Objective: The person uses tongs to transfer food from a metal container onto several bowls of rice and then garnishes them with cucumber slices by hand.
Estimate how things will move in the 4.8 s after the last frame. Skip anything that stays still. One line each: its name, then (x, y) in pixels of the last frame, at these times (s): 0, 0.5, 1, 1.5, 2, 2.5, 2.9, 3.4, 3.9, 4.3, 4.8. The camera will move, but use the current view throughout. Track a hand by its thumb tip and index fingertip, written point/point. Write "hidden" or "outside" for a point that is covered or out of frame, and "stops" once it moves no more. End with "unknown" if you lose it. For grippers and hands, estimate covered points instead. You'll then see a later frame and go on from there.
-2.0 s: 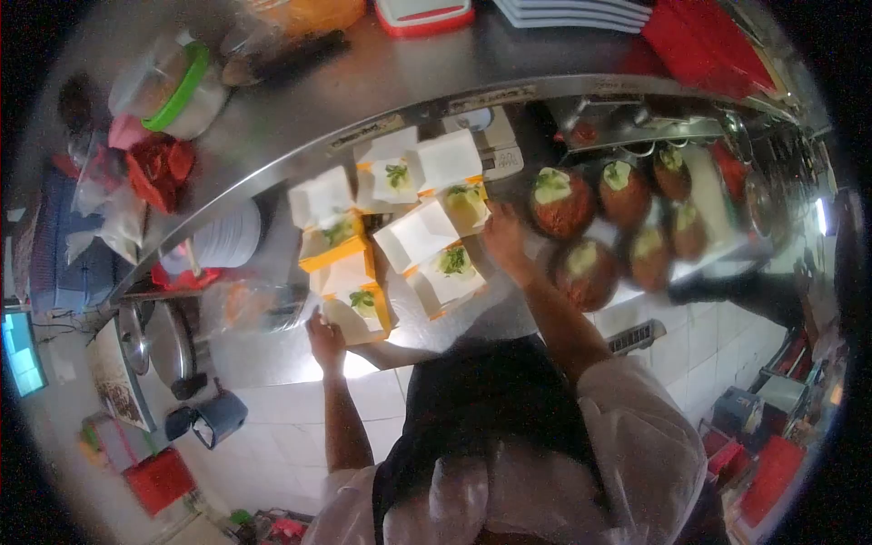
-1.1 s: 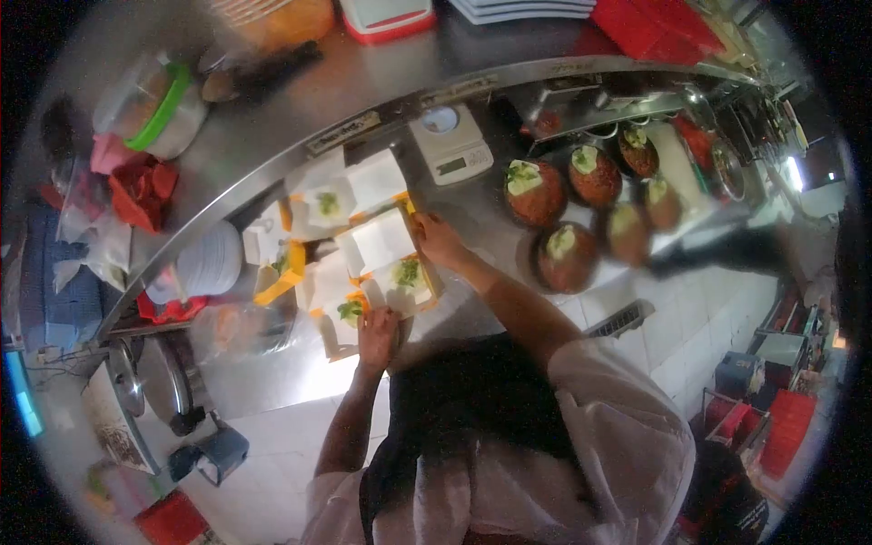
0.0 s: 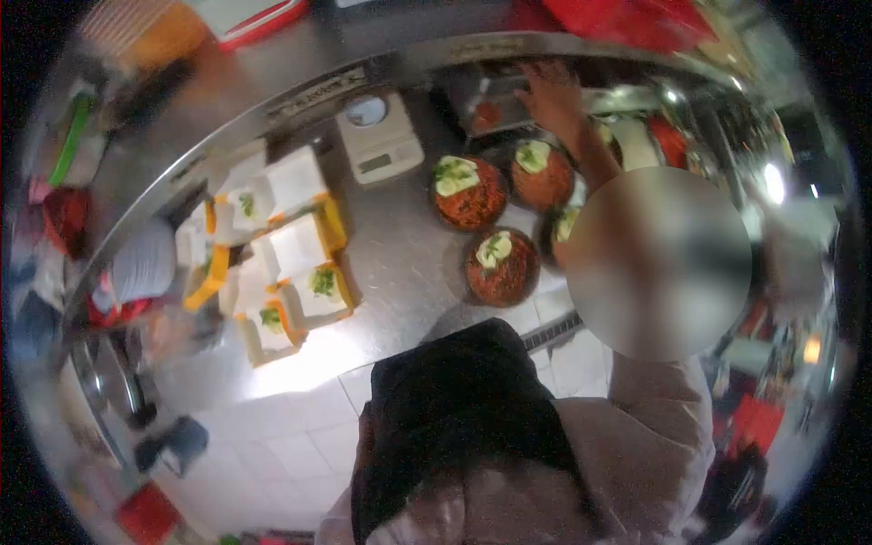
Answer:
square metal food container: (586, 90) hidden hidden hidden (537, 88) (511, 103) (500, 108) (401, 241) (383, 310) (387, 320) (392, 317)
left hand: (381, 401)/(383, 396) (425, 411)/(416, 405) (438, 427)/(432, 423) (429, 422)/(425, 418) (419, 424)/(417, 421) (403, 425)/(396, 421) outside unknown
right hand: (521, 83)/(525, 59) (435, 152)/(427, 121) (397, 183)/(395, 153) (351, 98)/(349, 83) (493, 65)/(502, 47) (491, 81)/(485, 70) (478, 86)/(472, 73) (447, 268)/(431, 259) (409, 331)/(399, 325) (415, 349)/(408, 341) (407, 344)/(399, 338)

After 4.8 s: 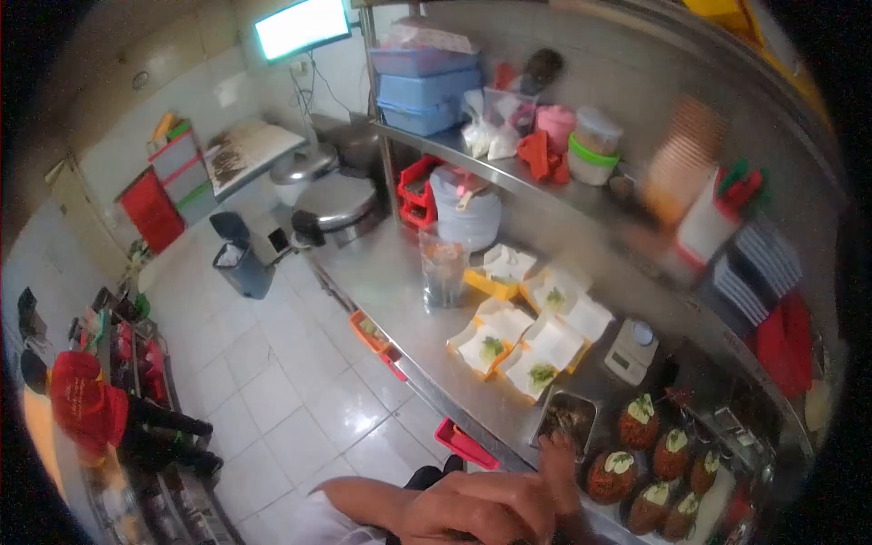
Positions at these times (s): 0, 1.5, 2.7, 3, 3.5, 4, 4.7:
square metal food container: (564, 422) (575, 424) (583, 406) (598, 396) (610, 380) stops
metal tongs: hidden (582, 418) (613, 418) (640, 397) (663, 336) stops
left hand: outside (551, 423)/(550, 413) (561, 406)/(561, 395) (576, 390)/(578, 380) (590, 379)/(588, 368) (591, 378)/(587, 365) (586, 382)/(585, 373)
right hand: (542, 447)/(541, 439) (590, 430)/(595, 427) (622, 432)/(623, 434) (647, 414)/(648, 415) (665, 339)/(671, 340) (659, 331)/(669, 325) (661, 334)/(674, 327)

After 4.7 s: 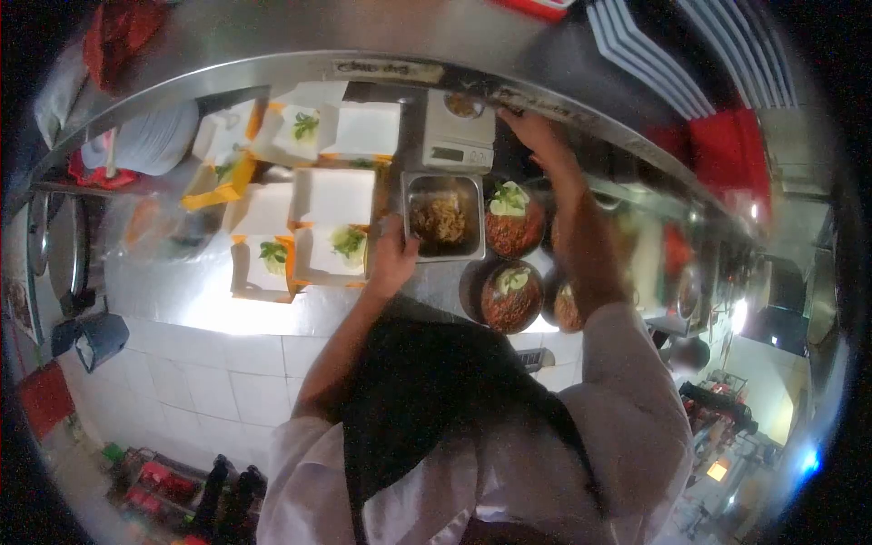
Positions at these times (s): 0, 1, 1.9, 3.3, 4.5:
square metal food container: (443, 217) (441, 216) (440, 199) (436, 206) (437, 213)
metal tongs: (495, 105) (439, 236) (492, 108) (497, 162) (470, 221)
left hand: (411, 234)/(405, 220) (413, 240)/(402, 218) (411, 216)/(400, 199) (408, 220)/(396, 204) (409, 230)/(400, 215)
right hand: (498, 106)/(515, 88) (447, 250)/(460, 245) (494, 115)/(509, 113) (513, 178)/(522, 187) (482, 230)/(500, 230)

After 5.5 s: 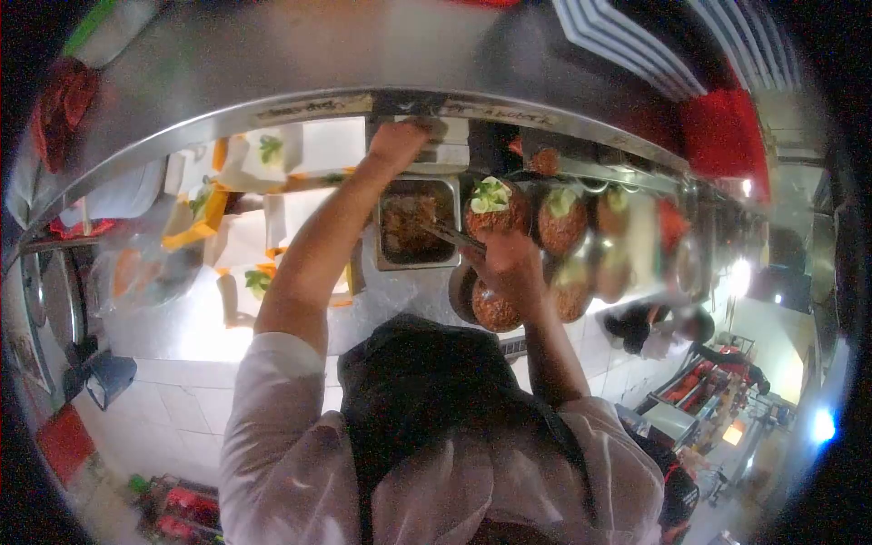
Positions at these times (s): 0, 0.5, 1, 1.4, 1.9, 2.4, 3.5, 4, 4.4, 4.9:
metal tongs: (456, 238) (459, 238) (456, 239) (453, 238) (456, 250) (441, 244) stops
small white cup: (431, 131) hidden hidden hidden hidden hidden (508, 316) (509, 326) (488, 328) (413, 302)
left hand: (410, 140)/(412, 136) (419, 148)/(405, 143) (395, 139)/(395, 133) (413, 100)/(413, 87) (397, 99)/(395, 88) (404, 96)/(398, 87) (508, 329)/(506, 324) (521, 349)/(508, 346) (503, 359)/(491, 358) (419, 331)/(411, 327)
right hand: (468, 244)/(483, 241) (471, 246)/(489, 244) (468, 249)/(483, 246) (467, 249)/(485, 246) (467, 253)/(481, 241) (456, 255)/(470, 233) (521, 337)/(534, 314) (527, 339)/(519, 335) (504, 348)/(498, 342) (542, 315)/(527, 300)

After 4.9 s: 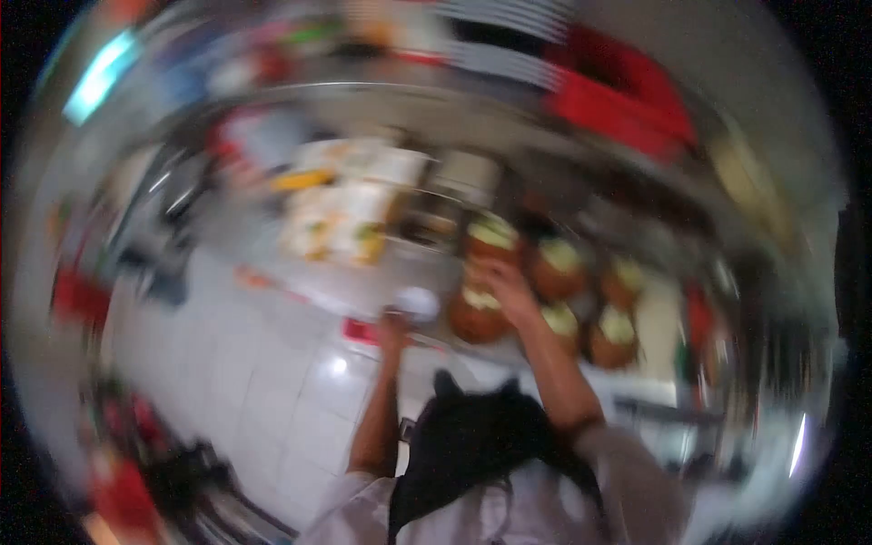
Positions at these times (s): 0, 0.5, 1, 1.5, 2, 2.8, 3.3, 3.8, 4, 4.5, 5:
left hand: (406, 317)/(400, 309) (456, 290)/(453, 279) (624, 273)/(611, 265) (620, 268)/(615, 262) (619, 277)/(619, 271) (628, 271)/(628, 263) (623, 271)/(625, 260) (617, 280)/(620, 269) (618, 283)/(624, 267) (616, 279)/(614, 268) (401, 310)/(379, 311)
right hand: (477, 269)/(473, 262) (654, 297)/(651, 295) (631, 278)/(629, 276) (628, 290)/(630, 282) (629, 279)/(631, 274) (636, 280)/(636, 278) (636, 281)/(636, 280) (635, 294)/(633, 286) (639, 293)/(636, 286) (642, 298)/(638, 288) (554, 284)/(553, 277)

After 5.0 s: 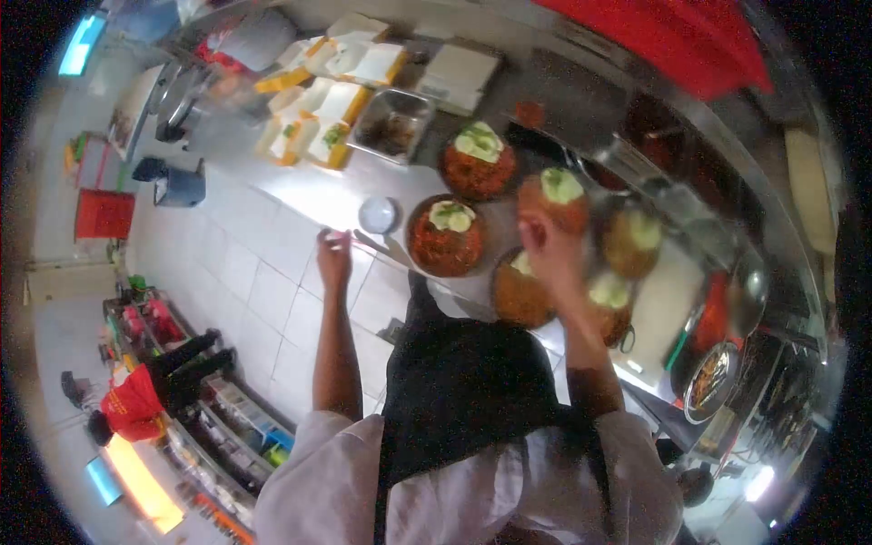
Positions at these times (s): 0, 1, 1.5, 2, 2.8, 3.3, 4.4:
square metal food container: (391, 125) (391, 125) (391, 125) (391, 125) (391, 125) (402, 113) (401, 109)
metal tongs: (383, 139) (391, 132) (405, 131) (419, 130) (373, 107) (437, 48) (405, 116)
small white cup: (377, 215) (377, 215) (352, 115) (445, 53) (411, 38) stops
left hand: (348, 228)/(330, 226) (372, 194)/(367, 183) (337, 107)/(339, 107) (435, 34)/(434, 27) (365, 117)/(366, 117) (375, 104)/(376, 104) (373, 104)/(374, 102)
right hand: (521, 228)/(525, 218) (396, 138)/(410, 127) (409, 145)/(418, 147) (402, 143)/(407, 148) (375, 119)/(390, 120) (441, 53)/(463, 58) (407, 119)/(419, 125)

